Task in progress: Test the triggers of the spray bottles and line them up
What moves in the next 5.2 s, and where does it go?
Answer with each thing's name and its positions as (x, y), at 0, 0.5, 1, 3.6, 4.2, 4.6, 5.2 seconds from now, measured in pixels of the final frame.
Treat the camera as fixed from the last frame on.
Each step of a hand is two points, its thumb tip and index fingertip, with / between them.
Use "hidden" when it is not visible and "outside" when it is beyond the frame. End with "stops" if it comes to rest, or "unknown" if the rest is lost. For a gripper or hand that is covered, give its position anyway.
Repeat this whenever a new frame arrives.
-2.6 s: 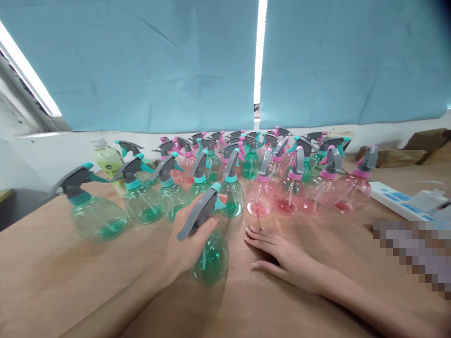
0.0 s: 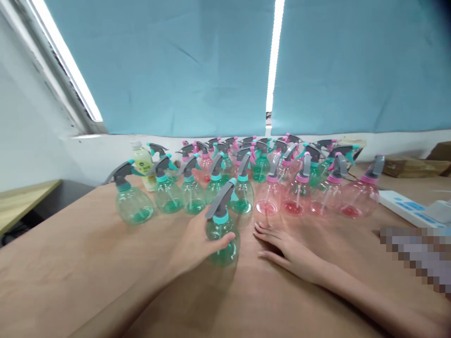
green spray bottle with grey trigger head: (222, 235) (121, 259) (84, 222) (106, 197) stops
green spray bottle with grey trigger head: (167, 191) (167, 191) (167, 191) (223, 270) (240, 246) stops
left hand: (232, 231)/(225, 210) (120, 255)/(118, 239) (80, 215)/(82, 206) (234, 264)/(226, 244) (255, 214)/(260, 210) (259, 213)/(267, 198) (260, 217)/(263, 208)
right hand: (260, 256)/(253, 233) (241, 259)/(237, 245) (121, 234)/(139, 200) (217, 327)/(214, 247) (243, 283)/(235, 216) (257, 277)/(245, 227) (265, 254)/(252, 227)

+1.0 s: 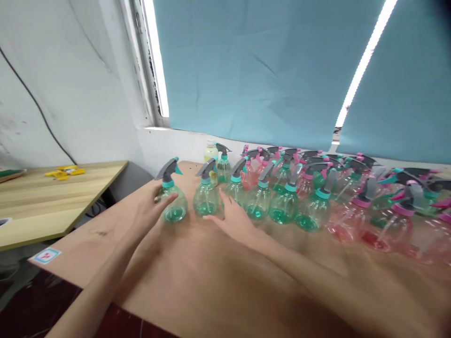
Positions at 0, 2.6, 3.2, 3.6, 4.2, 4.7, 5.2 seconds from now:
green spray bottle with grey trigger head: (173, 199) (185, 181) stops
green spray bottle with grey trigger head: (236, 189) (322, 284) (335, 263) (345, 263) stops
left hand: (177, 193)/(173, 185) (378, 285)/(350, 259) (385, 235)/(389, 231) (393, 234)/(393, 219) (388, 239)/(390, 230) (384, 235)/(378, 236) (389, 233)/(376, 236)
right hand: (208, 218)/(218, 190) outside/(323, 257) (360, 307)/(332, 229) (362, 304)/(331, 244) (367, 281)/(337, 245) (359, 277)/(334, 250) (357, 272)/(335, 254)

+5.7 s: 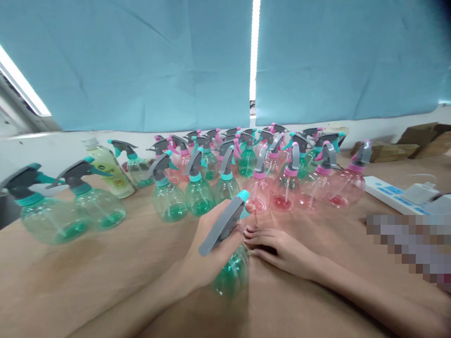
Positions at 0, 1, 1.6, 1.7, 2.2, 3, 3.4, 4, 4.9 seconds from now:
green spray bottle with grey trigger head: (230, 261) (228, 258) (227, 259) (228, 255) (228, 251) (226, 253) stops
left hand: (243, 227)/(236, 231) (237, 225)/(236, 232) (235, 225)/(240, 226) (234, 224)/(243, 215) (236, 222)/(245, 207) (233, 222)/(241, 207) unknown

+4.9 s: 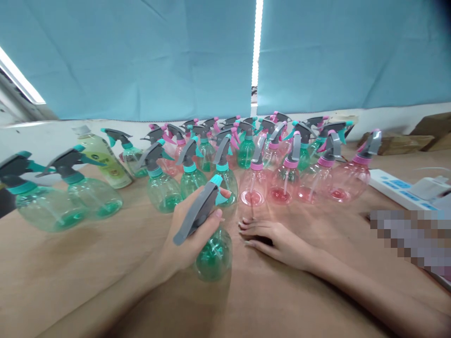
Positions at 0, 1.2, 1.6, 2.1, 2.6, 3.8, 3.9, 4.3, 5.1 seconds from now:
left hand: (221, 212)/(228, 193) (221, 213)/(229, 197) (218, 211)/(226, 196) (216, 211)/(221, 212) (220, 211)/(226, 195) stops
right hand: (248, 246)/(237, 239) (248, 246)/(237, 239) (249, 245)/(238, 238) (248, 246)/(238, 239) (248, 246)/(238, 239) (249, 246)/(239, 229) stops

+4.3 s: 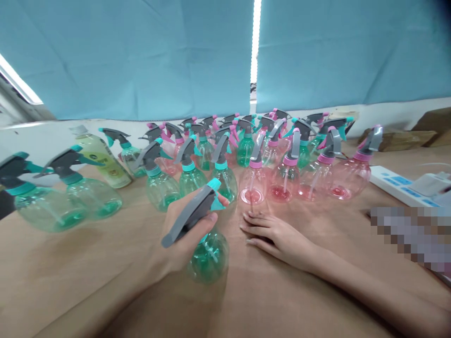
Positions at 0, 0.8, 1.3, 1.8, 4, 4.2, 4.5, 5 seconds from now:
green spray bottle with grey trigger head: (208, 244) (207, 243) (208, 245) hidden (203, 255) (175, 271) (111, 242) (121, 201)
right hand: (249, 243)/(238, 229) (249, 243)/(238, 230) (249, 243)/(238, 230) (249, 243)/(238, 230) (250, 245)/(239, 232) (251, 246)/(239, 232) (249, 245)/(238, 233) (213, 247)/(211, 222)

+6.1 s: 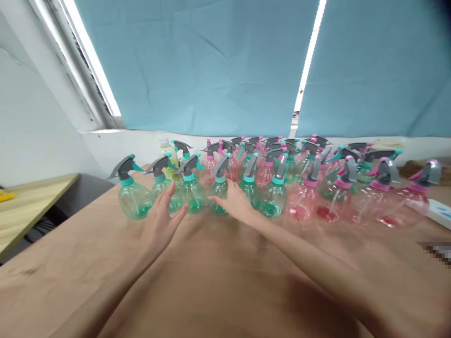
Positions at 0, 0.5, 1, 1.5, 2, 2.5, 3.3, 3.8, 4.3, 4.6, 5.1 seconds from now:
green spray bottle with grey trigger head: (219, 193) (246, 248) (304, 254) (307, 242) (299, 236) stops
left hand: (187, 204)/(175, 182) (265, 227)/(252, 200) (325, 228)/(335, 215) (321, 220)/(324, 212) (309, 214)/(314, 209) (311, 217)/(313, 216) (312, 214)/(317, 196) (311, 214)/(317, 200) (306, 214)/(312, 208) (306, 214)/(311, 210) (307, 213)/(315, 205)
right hand: (211, 198)/(225, 178) (237, 261)/(243, 226) (307, 277)/(299, 227) (319, 247)/(305, 232) (318, 247)/(302, 231) (319, 248)/(302, 230) (321, 250)/(304, 232) stops

